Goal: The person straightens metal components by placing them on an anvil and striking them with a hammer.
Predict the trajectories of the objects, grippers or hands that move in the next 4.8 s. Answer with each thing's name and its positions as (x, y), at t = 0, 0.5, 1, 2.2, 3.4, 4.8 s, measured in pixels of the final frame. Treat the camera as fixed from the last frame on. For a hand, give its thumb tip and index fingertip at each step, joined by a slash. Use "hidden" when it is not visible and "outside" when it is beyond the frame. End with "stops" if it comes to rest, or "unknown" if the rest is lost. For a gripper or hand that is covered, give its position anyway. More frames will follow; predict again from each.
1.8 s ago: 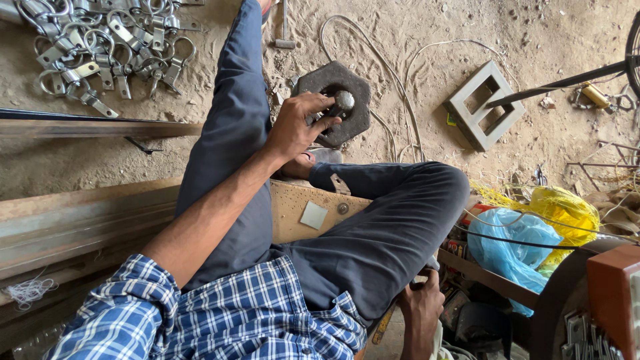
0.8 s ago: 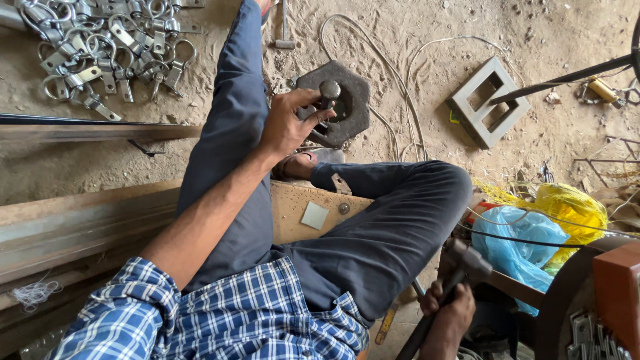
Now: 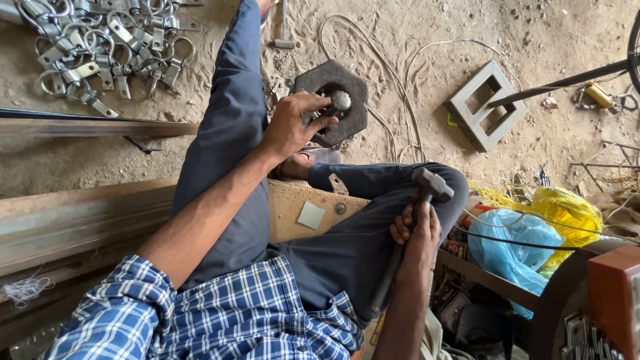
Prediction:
round-headed steel punch: (337, 103) (338, 106) (347, 118) (326, 107) (329, 112) (323, 106)
left hand: (337, 122)/(329, 100) (338, 126)/(332, 105) (341, 137)/(341, 116) (329, 125)/(325, 112) (333, 127)/(332, 115) (329, 123)/(329, 105)

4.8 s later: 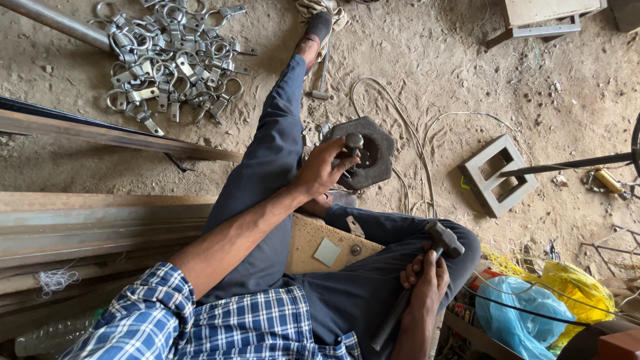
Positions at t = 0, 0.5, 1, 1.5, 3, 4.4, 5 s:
round-headed steel punch: (353, 146) (351, 146) (351, 145) (351, 146) (351, 148) (320, 139) (319, 140)
left hand: (357, 162)/(359, 146) (356, 161)/(357, 147) (356, 161)/(356, 147) (356, 162)/(357, 147) (355, 163)/(354, 151) (344, 154)/(330, 135) (343, 155)/(329, 136)

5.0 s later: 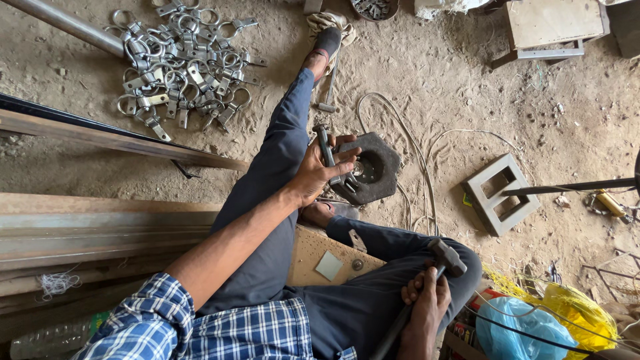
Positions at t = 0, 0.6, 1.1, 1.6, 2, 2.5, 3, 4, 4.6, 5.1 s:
short sledge hammer: (426, 285) (424, 283) (425, 283) (424, 283) (425, 283) (426, 281) (425, 282) (437, 272) (443, 272) (443, 272)
round-headed steel punch: (326, 151) (327, 150) (326, 151) (326, 150) (326, 150) (326, 149) (327, 149) (353, 153) (371, 158) (373, 157)
small bent metal clamp: (351, 184) (351, 184) (351, 184) (351, 184) (351, 184) (351, 184) (351, 184) (351, 184) (358, 174) (359, 174)
left hand: (349, 166)/(336, 147) (350, 166)/(337, 146) (350, 165)/(335, 147) (349, 165)/(336, 147) (349, 165)/(336, 147) (349, 165)/(336, 146) (348, 162)/(334, 147) (368, 163)/(370, 153) (382, 176)/(384, 163) (382, 174)/(384, 161)
right hand: (433, 269)/(426, 268) (433, 269)/(425, 265) (434, 269)/(425, 265) (434, 269)/(425, 266) (434, 269)/(426, 267) (433, 268)/(426, 265) (434, 267)/(425, 263) (446, 258)/(437, 253) stops

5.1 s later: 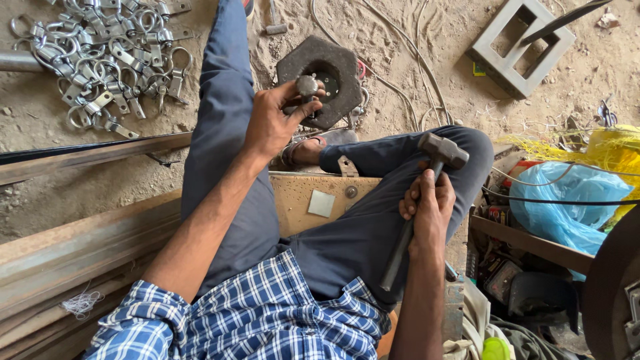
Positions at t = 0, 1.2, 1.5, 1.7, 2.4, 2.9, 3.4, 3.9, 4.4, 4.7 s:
short sledge hammer: (426, 189) (334, 140) (368, 127) (358, 126) (412, 197) (441, 207) (435, 207) (432, 205) (359, 175) (353, 167)
round-headed steel punch: (305, 89) (305, 121) (315, 114) (317, 116) (314, 118) (315, 113) (315, 119) (320, 130) stops
left hand: (321, 106)/(320, 89) (324, 126)/(322, 110) (323, 127)/(322, 115) (325, 127)/(322, 113) (321, 133)/(317, 111) (322, 131)/(314, 107) (323, 135)/(317, 115) (321, 140)/(323, 121) stops
right hand: (429, 170)/(419, 166) (329, 148)/(344, 125) (349, 138)/(363, 117) (349, 133)/(366, 106) (408, 177)/(402, 181) (454, 191)/(432, 191) (446, 188)/(424, 190) (438, 188)/(421, 188) (346, 178)/(356, 164) (341, 169)/(347, 155)

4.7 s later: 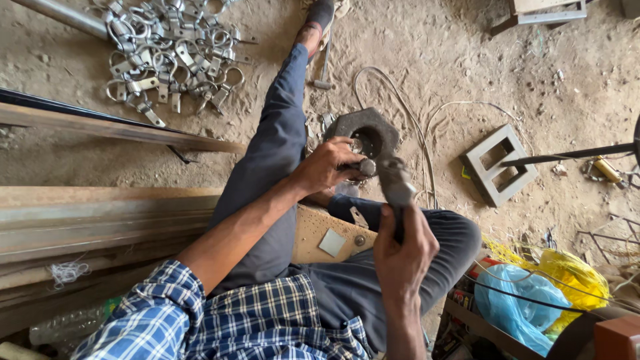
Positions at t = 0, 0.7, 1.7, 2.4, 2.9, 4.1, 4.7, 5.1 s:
short sledge hammer: (398, 208) (408, 196) (452, 244) (420, 203) (407, 140) (420, 171) (387, 173) (551, 180)
round-headed steel punch: (361, 167) (356, 159) (351, 123) (351, 135) (357, 138) (358, 147) stops
left hand: (360, 176)/(365, 161) (358, 166)/(364, 152) (363, 133)/(359, 122) (362, 150)/(356, 140) (362, 153)/(356, 142) (363, 164)/(357, 143) stops
right hand: (388, 207)/(394, 197) (402, 198)/(406, 188) (456, 229)/(448, 224) (417, 204)/(431, 192) (392, 152)/(403, 136) (403, 177)/(412, 172) (387, 183)/(392, 180) (438, 192)/(441, 186)

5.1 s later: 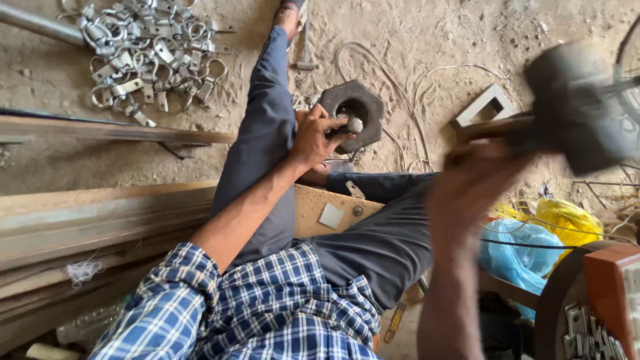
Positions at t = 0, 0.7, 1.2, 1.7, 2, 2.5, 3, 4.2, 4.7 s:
short sledge hammer: (535, 125) (378, 143) (391, 217) (396, 203) stops
round-headed steel punch: (349, 127) (348, 122) (337, 120) (321, 124) (337, 134) hidden hidden (315, 239) (315, 239)
left hand: (354, 140)/(346, 121) (353, 136)/(345, 120) (352, 113)/(349, 125) (308, 87)/(314, 111) (341, 134)/(339, 140) (330, 216)/(327, 202) (329, 248)/(325, 249) (346, 160)/(340, 121) (345, 150)/(347, 139)
right hand: (431, 153)/(433, 148) (379, 158)/(379, 157) (399, 201)/(384, 209) (404, 191)/(387, 200) (405, 190)/(388, 199) (403, 187)/(386, 196) stops

